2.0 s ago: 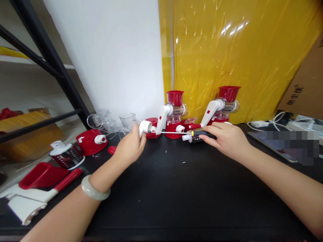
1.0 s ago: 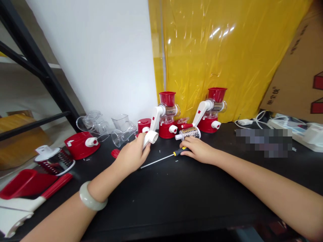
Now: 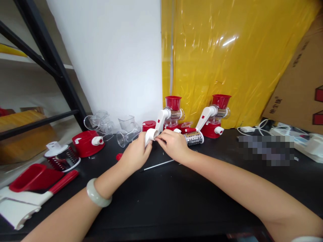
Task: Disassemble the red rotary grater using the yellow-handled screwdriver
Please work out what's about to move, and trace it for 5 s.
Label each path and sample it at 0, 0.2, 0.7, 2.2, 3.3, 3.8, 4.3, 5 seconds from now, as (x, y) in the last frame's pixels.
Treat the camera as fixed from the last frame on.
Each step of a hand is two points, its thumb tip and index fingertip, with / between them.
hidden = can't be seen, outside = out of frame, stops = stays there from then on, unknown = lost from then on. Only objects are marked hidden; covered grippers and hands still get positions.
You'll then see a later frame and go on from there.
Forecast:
yellow and black screwdriver: (165, 163) (165, 163) (165, 163) (165, 163) (178, 159) (190, 137) (194, 133) (191, 136)
white crank handle with red grip: (148, 138) (148, 138) (148, 139) (151, 141) (147, 139) (139, 140) (144, 142) (145, 135)
left hand: (151, 142)/(149, 138) (150, 142)/(149, 139) (152, 143)/(152, 140) (153, 145)/(152, 140) (156, 142)/(150, 137) (145, 129)/(143, 135) (145, 130)/(147, 137) (145, 133)/(145, 137)
right hand: (157, 138)/(158, 140) (156, 138)/(158, 140) (159, 139)/(160, 142) (160, 142)/(160, 142) (183, 161)/(183, 154) (195, 140)/(193, 135) (200, 137)/(198, 132) (197, 140)/(197, 135)

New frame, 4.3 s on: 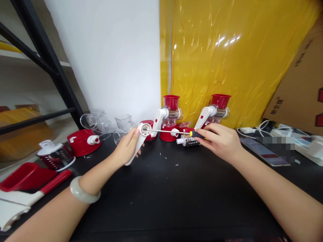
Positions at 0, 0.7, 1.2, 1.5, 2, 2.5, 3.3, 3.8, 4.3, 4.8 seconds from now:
yellow and black screwdriver: (190, 134) (187, 137) (186, 143) (185, 141) (185, 137) (183, 141) stops
white crank handle with red grip: (139, 143) (141, 135) (143, 136) (140, 132) (140, 132) (140, 135) (141, 136) (142, 140) (143, 140) (139, 146)
left hand: (141, 130)/(143, 137) (141, 133)/(141, 137) (142, 137)/(139, 140) (139, 134)/(136, 138) (138, 133)/(137, 137) (138, 134)/(136, 139) (140, 136)/(137, 140) (142, 136)/(140, 143) stops
right hand: (197, 137)/(196, 132) (194, 140)/(194, 136) (191, 145)/(191, 144) (190, 144)/(190, 142) (194, 138)/(196, 125) (189, 146)/(200, 145) (190, 141)/(195, 142) (197, 146)/(191, 147) (197, 135)/(199, 141) (195, 147)/(201, 141)

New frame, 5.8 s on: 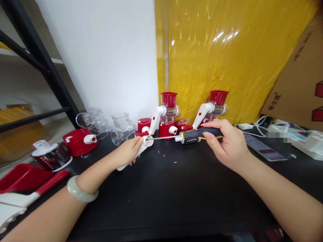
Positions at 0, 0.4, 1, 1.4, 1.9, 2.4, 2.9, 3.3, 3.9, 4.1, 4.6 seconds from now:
right hand: (204, 134)/(202, 128) (202, 141)/(197, 129) (204, 141)/(206, 131) (201, 138)/(198, 134) (201, 138)/(198, 133) (202, 138)/(200, 129) (202, 137)/(202, 126) (205, 142)/(207, 130) (207, 140)/(203, 130) (202, 131)/(202, 130) (207, 135)/(204, 130)

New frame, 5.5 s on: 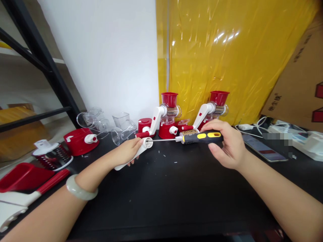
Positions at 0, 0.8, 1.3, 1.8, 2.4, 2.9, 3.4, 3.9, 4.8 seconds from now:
yellow and black screwdriver: (186, 139) (184, 138) (187, 139) (186, 137) (184, 134) (185, 134) (186, 132) (193, 133) (190, 144)
white crank handle with red grip: (138, 151) (137, 151) (139, 151) (138, 150) (138, 150) (138, 151) (140, 149) (143, 147) (145, 138)
right hand: (206, 145)/(203, 133) (201, 139)/(200, 135) (204, 138)/(203, 133) (200, 145)/(202, 135) (202, 136)/(200, 130) (201, 134)/(198, 130) (203, 133)/(202, 130) (204, 129)/(203, 127) (198, 146)/(199, 141)

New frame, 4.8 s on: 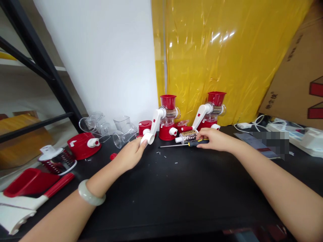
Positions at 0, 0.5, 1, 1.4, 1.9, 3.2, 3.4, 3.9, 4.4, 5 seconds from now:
white crank handle with red grip: (145, 141) (142, 148) (147, 150) (149, 144) (148, 143) (149, 148) (146, 144) (148, 159) (149, 162) (148, 166)
flat white crank cover plate: hidden hidden hidden hidden hidden hidden hidden (153, 164) (152, 166) (151, 171)
left hand: (148, 141)/(146, 147) (147, 137)/(147, 139) (150, 140)/(152, 142) (151, 147)/(155, 138) unknown
right hand: (198, 146)/(198, 142) (198, 151)/(199, 148) (191, 147)/(190, 145) (161, 141)/(161, 146) (152, 139)/(153, 145) (155, 144)/(161, 152) (158, 143)/(158, 142) (152, 151)/(157, 147) (153, 148)/(157, 148) (154, 149)/(161, 153)

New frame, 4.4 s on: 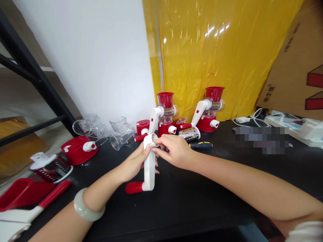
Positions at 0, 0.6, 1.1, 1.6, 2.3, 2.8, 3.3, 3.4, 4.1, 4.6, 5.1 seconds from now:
white crank handle with red grip: (148, 163) (148, 168) (149, 166) (149, 161) (140, 150) (140, 152) (141, 150) (139, 150) (140, 148) (150, 158) (153, 157)
flat white crank cover plate: (152, 168) (152, 173) (153, 169) (151, 164) (169, 143) (165, 144) (162, 142) (159, 142) (153, 145) (145, 147) (145, 147)
left hand: (150, 145)/(157, 141) (155, 148)/(158, 150) (155, 148)/(157, 141) (154, 143)/(153, 135) (143, 132)/(142, 139) (149, 137)/(144, 143) (150, 141)/(146, 143) (148, 140)/(144, 141) (140, 150)/(139, 136) (156, 161)/(157, 151) (155, 163)/(158, 160)
right hand: (153, 149)/(156, 149) (154, 150)/(161, 153) (156, 146)/(158, 149) (159, 143)/(162, 147) (172, 126)/(175, 129) (171, 131)/(174, 134) (170, 133)/(172, 137) (166, 134)/(167, 138) (157, 135)/(157, 135) (159, 157)/(156, 157) (160, 159)/(158, 157)

